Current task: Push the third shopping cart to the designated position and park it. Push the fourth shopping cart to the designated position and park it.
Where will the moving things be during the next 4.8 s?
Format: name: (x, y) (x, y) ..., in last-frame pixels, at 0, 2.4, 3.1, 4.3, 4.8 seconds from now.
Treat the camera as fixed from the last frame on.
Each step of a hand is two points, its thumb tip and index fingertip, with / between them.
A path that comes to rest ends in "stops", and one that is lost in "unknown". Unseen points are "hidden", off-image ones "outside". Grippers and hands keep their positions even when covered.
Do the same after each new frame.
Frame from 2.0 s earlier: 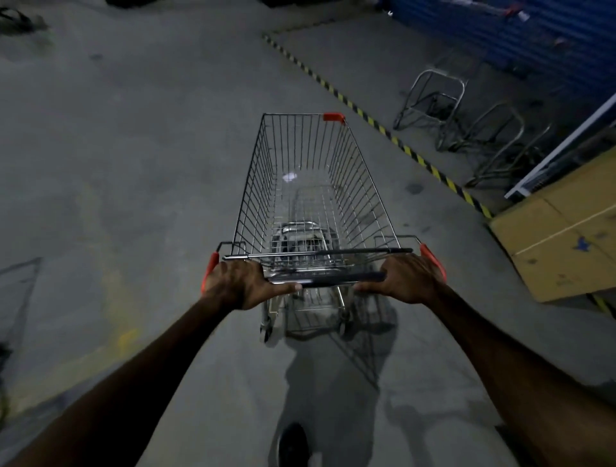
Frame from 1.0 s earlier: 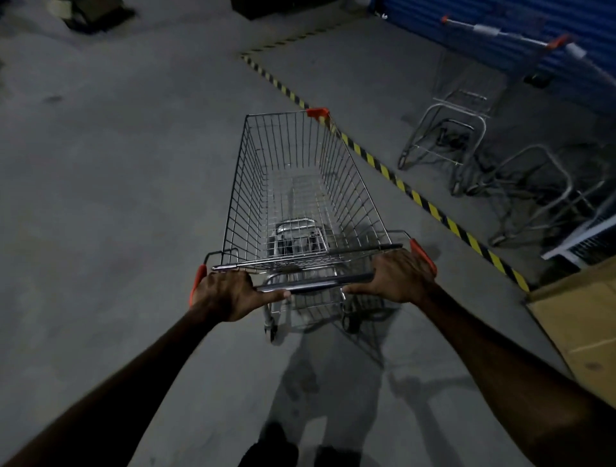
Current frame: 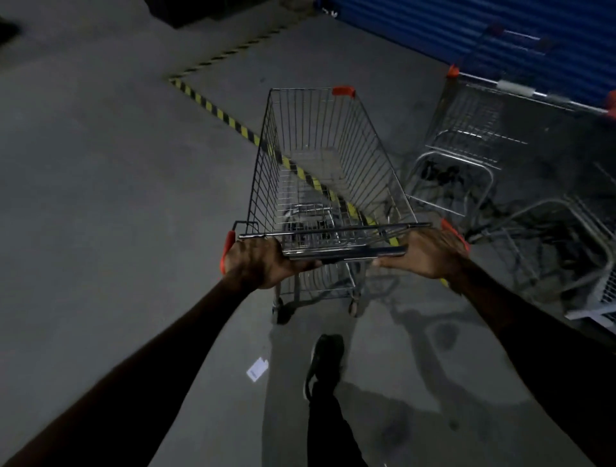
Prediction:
wire shopping cart with one red front corner: (318, 183) outside outside hidden hidden
left hand: (321, 260)/(271, 269) (368, 8)/(352, 15) outside (216, 111)/(223, 117) (31, 239)/(49, 244)
right hand: (371, 262)/(383, 258) outside/(408, 27) (393, 9)/(406, 21) (176, 131)/(176, 137) outside

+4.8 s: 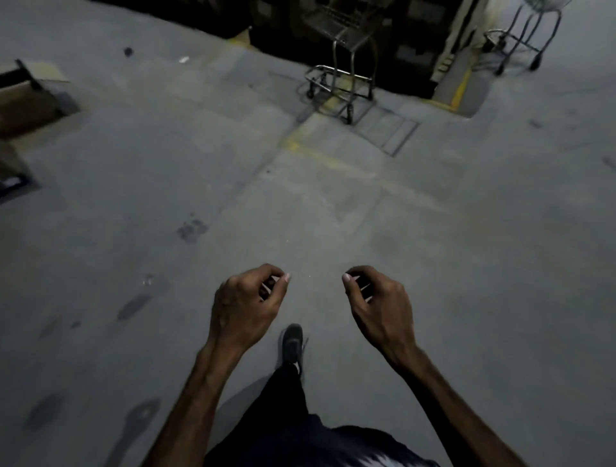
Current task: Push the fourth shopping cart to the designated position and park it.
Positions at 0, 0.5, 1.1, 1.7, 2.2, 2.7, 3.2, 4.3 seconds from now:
wire shopping cart with two red front corners: (346, 43) (346, 43) (346, 43) (346, 43) (346, 43) (346, 43) (331, 29) (322, 36)
left hand: (286, 273)/(282, 280) (326, 129)/(321, 135) (421, 53)/(416, 59) (439, 9)/(435, 16) outside outside outside outside
right hand: (346, 274)/(347, 278) (379, 133)/(376, 144) (462, 61)/(460, 67) (474, 15)/(472, 19) outside outside outside outside

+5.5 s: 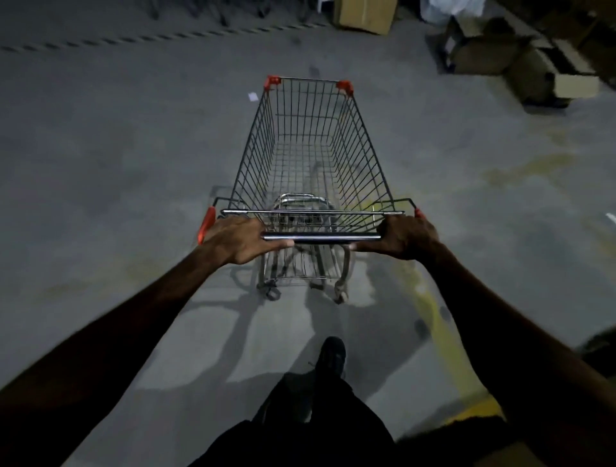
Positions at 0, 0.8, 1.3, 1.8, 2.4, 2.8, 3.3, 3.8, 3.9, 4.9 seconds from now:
wire shopping cart with two red front corners: (306, 175) (260, 111) (226, 71) (200, 27) outside outside outside outside outside outside
left hand: (296, 239)/(273, 232) (285, 137)/(254, 161) (257, 76)/(238, 109) (227, 27)/(208, 49) outside outside outside outside outside unknown
right hand: (350, 245)/(388, 248) (326, 130)/(350, 129) (288, 70)/(312, 76) (255, 24)/(277, 28) outside outside outside outside outside outside

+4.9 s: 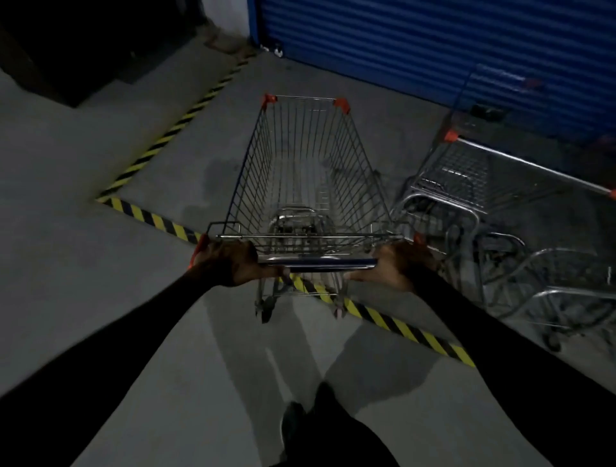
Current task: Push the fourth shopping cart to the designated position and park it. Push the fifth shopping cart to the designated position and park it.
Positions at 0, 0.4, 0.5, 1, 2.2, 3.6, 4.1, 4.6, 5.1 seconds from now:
wire shopping cart with two red front corners: (303, 195) (310, 112) (313, 92) (320, 59) (292, 63) hidden hidden hidden hidden
right hand: (344, 273)/(366, 262) (327, 181)/(362, 196) (322, 159)/(356, 181) (316, 118)/(346, 125) (311, 131)/(333, 129) unknown

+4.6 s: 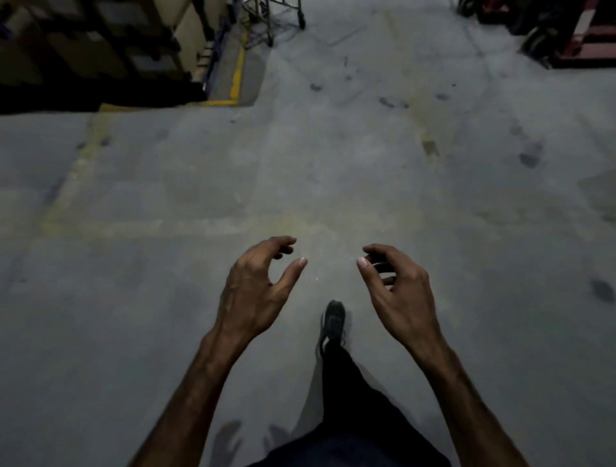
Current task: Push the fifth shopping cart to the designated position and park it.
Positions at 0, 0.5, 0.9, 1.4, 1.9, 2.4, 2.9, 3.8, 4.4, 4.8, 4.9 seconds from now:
wire shopping cart with one red front corner: (273, 16) (273, 16) (273, 16) (273, 16) (273, 16) (273, 16) (273, 16) outside outside outside outside
left hand: (302, 259)/(292, 241) (314, 85)/(306, 82) (309, 25)/(304, 28) outside outside outside outside outside outside outside outside
right hand: (364, 261)/(365, 250) (361, 74)/(361, 77) (353, 24)/(354, 28) outside outside outside outside outside outside stops

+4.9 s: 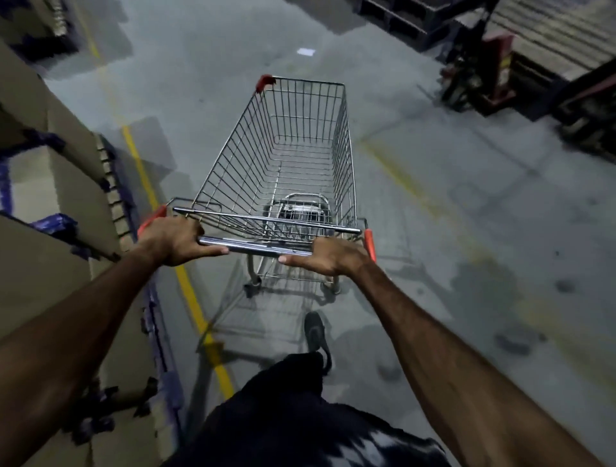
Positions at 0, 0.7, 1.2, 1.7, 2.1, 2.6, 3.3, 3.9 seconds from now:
wire shopping cart with one red front corner: (292, 183) (422, 229) (547, 336) outside outside hidden hidden hidden
left hand: (231, 251)/(190, 250) (328, 270)/(295, 240) (421, 329)/(393, 276) outside/(548, 399) outside outside unknown
right hand: (277, 257)/(322, 266) (367, 310)/(390, 338) (451, 397)/(457, 421) outside outside outside unknown

